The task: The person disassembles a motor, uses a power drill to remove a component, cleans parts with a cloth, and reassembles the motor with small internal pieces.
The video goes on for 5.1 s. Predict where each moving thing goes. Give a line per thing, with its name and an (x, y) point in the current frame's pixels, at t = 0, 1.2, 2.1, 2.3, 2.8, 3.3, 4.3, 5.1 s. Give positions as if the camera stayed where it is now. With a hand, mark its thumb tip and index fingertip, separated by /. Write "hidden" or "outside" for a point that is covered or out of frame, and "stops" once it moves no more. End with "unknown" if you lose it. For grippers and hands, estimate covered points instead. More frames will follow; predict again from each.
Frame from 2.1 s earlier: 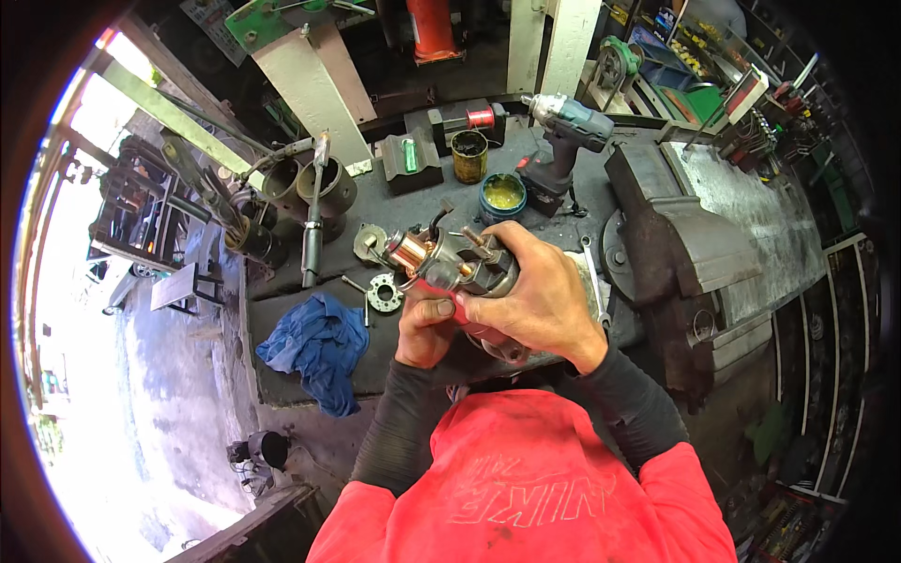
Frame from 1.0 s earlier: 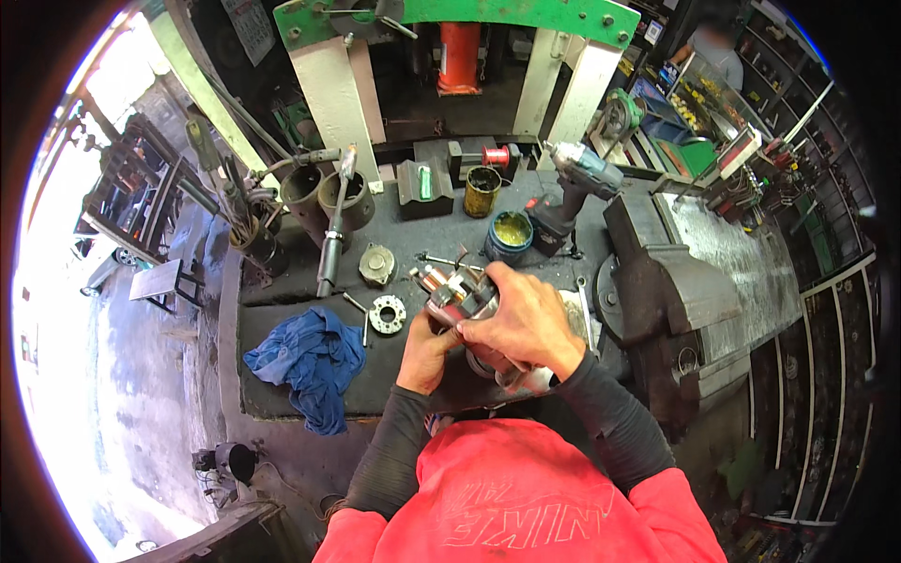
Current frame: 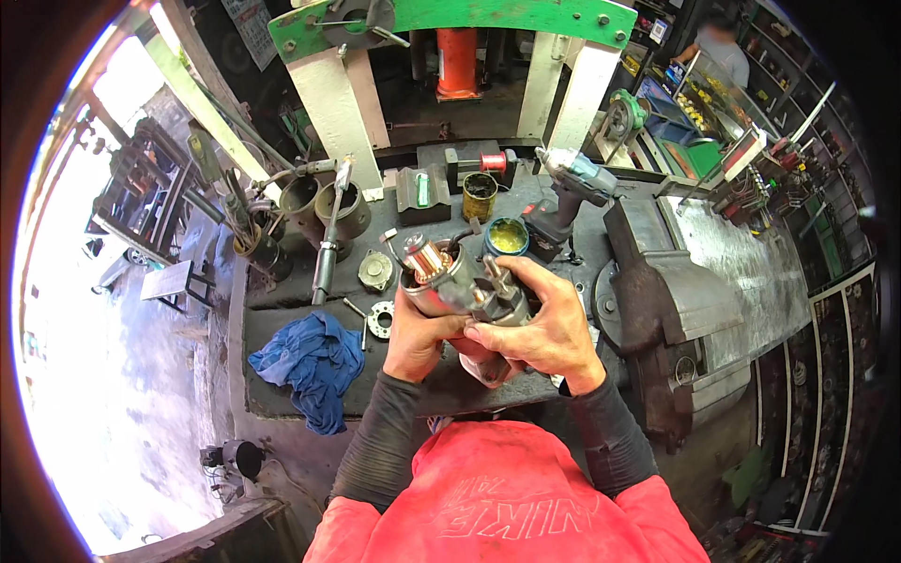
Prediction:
metal starter motor with solenoid: (465, 298) (503, 343) (506, 342) (505, 342) (500, 345) (446, 344) (426, 347) (423, 361)
left hand: (467, 327)/(441, 262) (511, 372)/(490, 315) (511, 374)/(498, 314) (511, 373)/(499, 316) (491, 392)/(449, 309) (442, 379)/(407, 320) (422, 340)/(418, 341) (367, 370)/(363, 364)
right hand: (471, 338)/(490, 271) (549, 451)/(537, 458) (536, 395)/(550, 382) (533, 397)/(553, 377) (508, 385)/(531, 324) (469, 383)/(487, 329) (412, 350)/(447, 348) (505, 522)/(508, 524)

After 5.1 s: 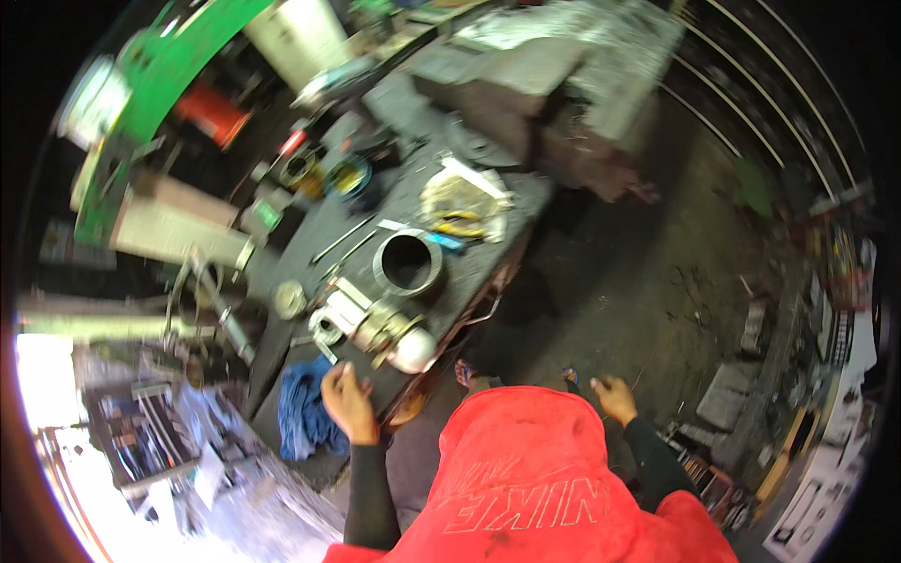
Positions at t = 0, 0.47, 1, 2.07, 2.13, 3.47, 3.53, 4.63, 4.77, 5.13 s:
teal cordless impact wrench: (345, 101) (345, 101) (345, 101) (345, 101) (345, 101) (345, 101) (345, 101) (345, 101) (345, 101) (366, 104)
long socket extension bit: hidden hidden hidden hidden hidden (845, 456) (841, 469) (609, 473) (550, 468) (450, 468)
left hand: (356, 368)/(351, 367) (519, 386)/(509, 392) (678, 298)/(663, 300) unknown
right hand: (588, 382)/(594, 382) (597, 474)/(599, 467) (653, 419)/(643, 420) (660, 457)/(656, 453) (656, 448)/(655, 442) (689, 388)/(682, 385) (704, 395)/(698, 389) (536, 240)/(533, 246) (488, 183)/(483, 188) (374, 131)/(379, 108)

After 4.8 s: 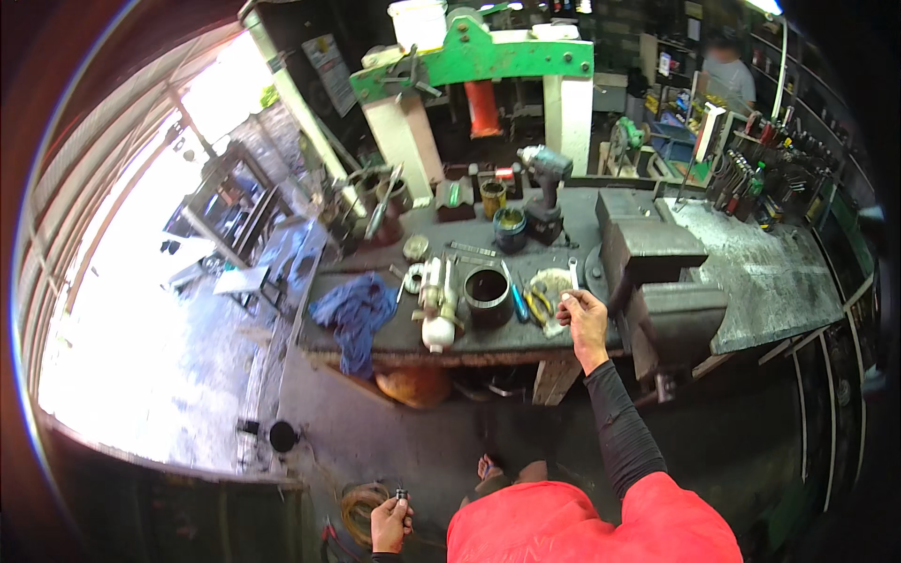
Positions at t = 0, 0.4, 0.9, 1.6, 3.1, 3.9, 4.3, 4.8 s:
teal cordless impact wrench: (546, 183) (550, 187) (552, 143) (399, 334) (417, 386) stops
long socket extension bit: (400, 498) (357, 410) (374, 295) (393, 285) (442, 341) stops
left hand: (403, 499)/(409, 499) (360, 418)/(362, 413) (381, 311)/(384, 303) (391, 296)/(412, 283) (453, 270)/(443, 248) (450, 273)/(447, 255) stops
right hand: (563, 294)/(559, 295) (544, 211)/(562, 200) (547, 167)/(553, 167) (406, 384)/(438, 367) (410, 394)/(425, 385) stops

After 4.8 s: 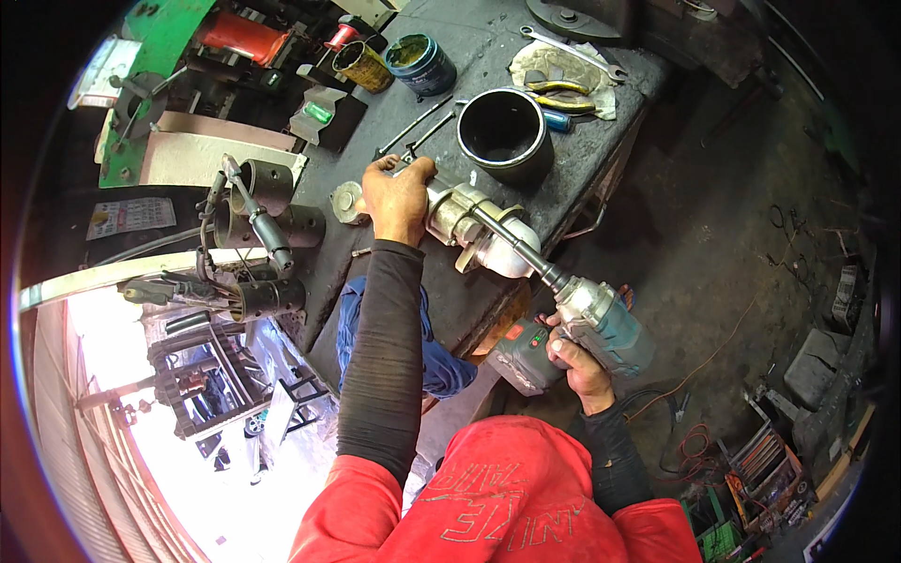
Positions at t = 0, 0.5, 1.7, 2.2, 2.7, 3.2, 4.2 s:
metal starter motor with solenoid: (458, 217) (458, 211) (459, 211) (457, 214) (450, 208) (425, 203) (451, 211)
teal cordless impact wrench: (583, 335) (593, 353) (571, 356) (576, 358) (585, 362) (608, 369) (581, 366)
long socket extension bit: (518, 246) (525, 273) (499, 274) (507, 278) (539, 290) (575, 306) (518, 290)
left hand: (428, 168)/(396, 161) (430, 165)/(404, 157) (429, 163)/(407, 157) (427, 164)/(406, 159) (442, 168)/(410, 165) (447, 171)/(413, 156) (431, 166)/(406, 155)
right hand: (554, 344)/(550, 319) (563, 362)/(559, 334) (535, 365)/(535, 339) (540, 364)/(545, 333) (559, 376)/(561, 348) (579, 385)/(583, 358) (543, 378)/(550, 351)

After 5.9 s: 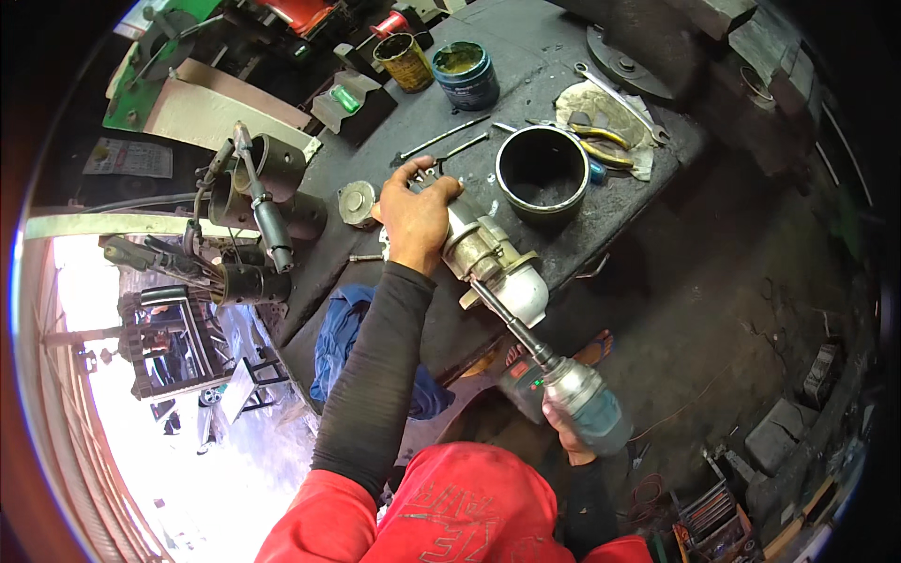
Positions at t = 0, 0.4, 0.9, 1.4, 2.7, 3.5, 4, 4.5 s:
teal cordless impact wrench: (574, 403) (573, 411) (579, 389) (581, 384) (654, 393) outside outside outside
long socket extension bit: (512, 322) (525, 322) (529, 295) (528, 289) (624, 280) outside outside outside
left hand: (451, 187)/(429, 166) (443, 183)/(423, 161) (442, 183)/(421, 161) (444, 184)/(424, 161) (461, 191)/(437, 165) (410, 275)/(399, 273) (435, 272)/(443, 269) (452, 235)/(480, 240)
right hand: (533, 408)/(544, 382) (534, 418)/(544, 388) (541, 392)/(550, 363) (540, 390)/(555, 360) (630, 402)/(633, 358) outside (482, 5)/outside (449, 240)/(479, 185)

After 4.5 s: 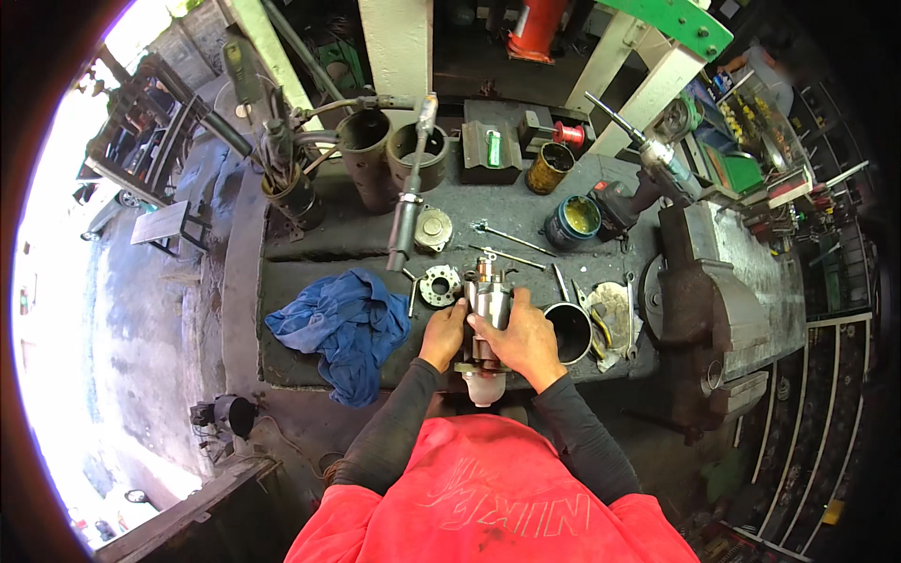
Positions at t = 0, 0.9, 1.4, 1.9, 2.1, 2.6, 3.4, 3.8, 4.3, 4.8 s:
metal starter motor with solenoid: (486, 324) (568, 319) (601, 320) (598, 344) (607, 348) (613, 354) (623, 361) (616, 354) (619, 359) (606, 343)
left hand: (461, 301)/(472, 317) (541, 368)/(556, 297) (579, 357)/(582, 286) (544, 373)/(541, 307) (544, 351)/(533, 284) (547, 327)/(548, 266) (560, 336)/(564, 305) (569, 333)/(558, 275) (559, 335)/(558, 279) (517, 328)/(490, 261)
right hand: (475, 321)/(516, 301) (561, 381)/(607, 326) (596, 364)/(628, 321) (587, 370)/(607, 319) (578, 362)/(611, 316) (589, 359)/(621, 322) (587, 360)/(616, 323) (597, 356)/(613, 327) (581, 361)/(620, 322) (577, 367)/(621, 323)

